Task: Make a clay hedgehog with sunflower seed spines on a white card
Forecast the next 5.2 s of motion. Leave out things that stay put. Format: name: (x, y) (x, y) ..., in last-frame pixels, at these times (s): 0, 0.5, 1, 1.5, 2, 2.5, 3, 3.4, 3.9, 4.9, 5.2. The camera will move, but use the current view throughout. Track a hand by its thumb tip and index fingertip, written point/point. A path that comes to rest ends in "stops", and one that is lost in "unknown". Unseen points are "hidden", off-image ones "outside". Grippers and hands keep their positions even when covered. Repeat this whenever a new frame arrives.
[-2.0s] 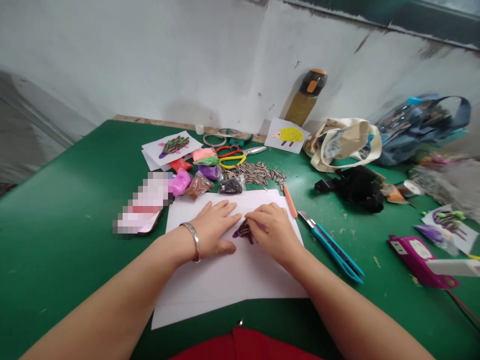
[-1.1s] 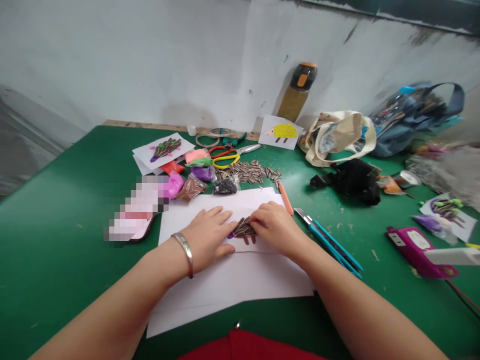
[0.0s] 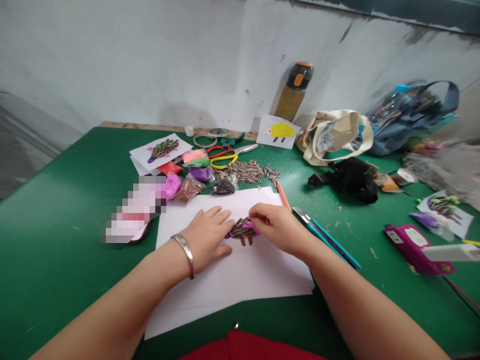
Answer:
striped sunflower seed: hidden hidden hidden hidden hidden hidden hidden (259, 186) (253, 218) (250, 218) (249, 219)
left hand: (228, 247)/(234, 231) (228, 247)/(233, 232) (228, 247)/(233, 231) (229, 248)/(237, 227) (228, 249)/(236, 226) (229, 249)/(233, 228) (229, 250)/(234, 226) (229, 249)/(233, 229) (229, 249)/(236, 225) (236, 252)/(244, 222) (236, 251)/(244, 223)
right hand: (257, 219)/(254, 225) (250, 222)/(249, 229) (249, 222)/(246, 230) (254, 220)/(255, 228) (257, 214)/(257, 221) (267, 181)/(263, 188) (264, 181)/(258, 182) (266, 190)/(260, 191) (262, 217)/(255, 218) (256, 216)/(250, 220) (256, 216)/(250, 219)

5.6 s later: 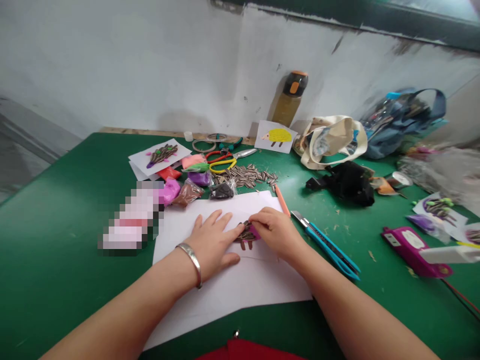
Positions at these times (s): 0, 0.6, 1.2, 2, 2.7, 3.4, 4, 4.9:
striped sunflower seed: hidden hidden hidden (248, 181) (254, 226) (251, 227) (252, 227) hidden
right hand: (256, 222)/(247, 224) (259, 222)/(254, 227) (262, 203)/(257, 210) (254, 188)/(250, 191) (260, 224)/(259, 230) (256, 225)/(257, 232) (260, 227)/(258, 234) (260, 221)/(248, 216)

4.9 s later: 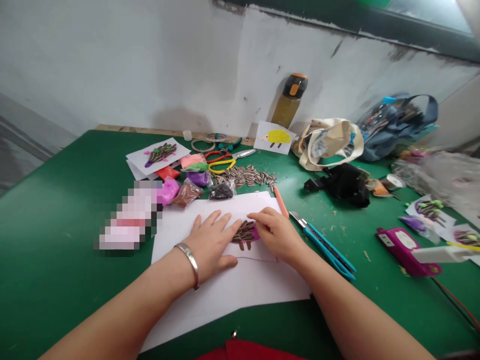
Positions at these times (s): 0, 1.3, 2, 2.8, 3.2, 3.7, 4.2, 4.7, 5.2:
striped sunflower seed: hidden hidden (255, 215) (248, 223) (247, 225) stops
right hand: (259, 222)/(247, 217) (254, 185)/(249, 187) (262, 212)/(255, 213) (255, 223)/(250, 226) (253, 226)/(247, 229) (254, 227)/(252, 231) stops

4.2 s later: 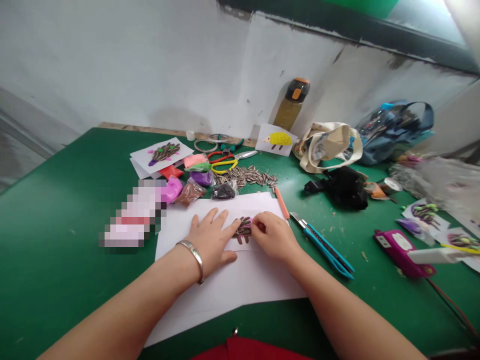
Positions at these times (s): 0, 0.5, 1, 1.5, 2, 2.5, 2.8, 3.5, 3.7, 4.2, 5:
right hand: (255, 225)/(257, 232) (256, 227)/(256, 232) (254, 226)/(255, 231) (255, 229)/(255, 231) (253, 231)/(254, 233) (275, 188)/(269, 192) (264, 183)/(262, 185) (263, 219)/(257, 219) (261, 226)/(256, 227) (258, 227)/(253, 230) (258, 232)/(256, 233)

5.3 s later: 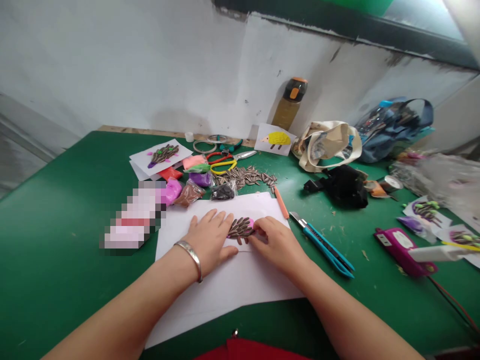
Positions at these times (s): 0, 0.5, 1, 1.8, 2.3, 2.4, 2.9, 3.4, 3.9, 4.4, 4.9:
left hand: (235, 248)/(235, 219) (233, 247)/(235, 223) (237, 234)/(232, 228) (240, 235)/(232, 234) (241, 234)/(235, 235) (243, 234)/(236, 234) (244, 233)/(244, 228) (244, 233)/(245, 228) (243, 232)/(244, 229) (244, 232)/(243, 232) (243, 230)/(245, 228)

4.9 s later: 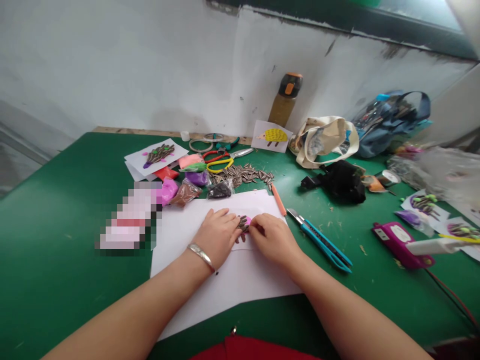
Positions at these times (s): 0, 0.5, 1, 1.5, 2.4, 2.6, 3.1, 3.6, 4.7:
left hand: (240, 228)/(242, 226) (231, 220)/(235, 219) (229, 227)/(229, 232) (230, 231)/(223, 235) (223, 235)/(224, 232) stops
right hand: (254, 226)/(254, 232) (256, 223)/(253, 228) (255, 223)/(253, 229) (254, 223)/(250, 228) (236, 244)/(229, 240) (237, 245)/(227, 239) (236, 246)/(226, 242) (234, 246)/(224, 240) (238, 241)/(227, 235)

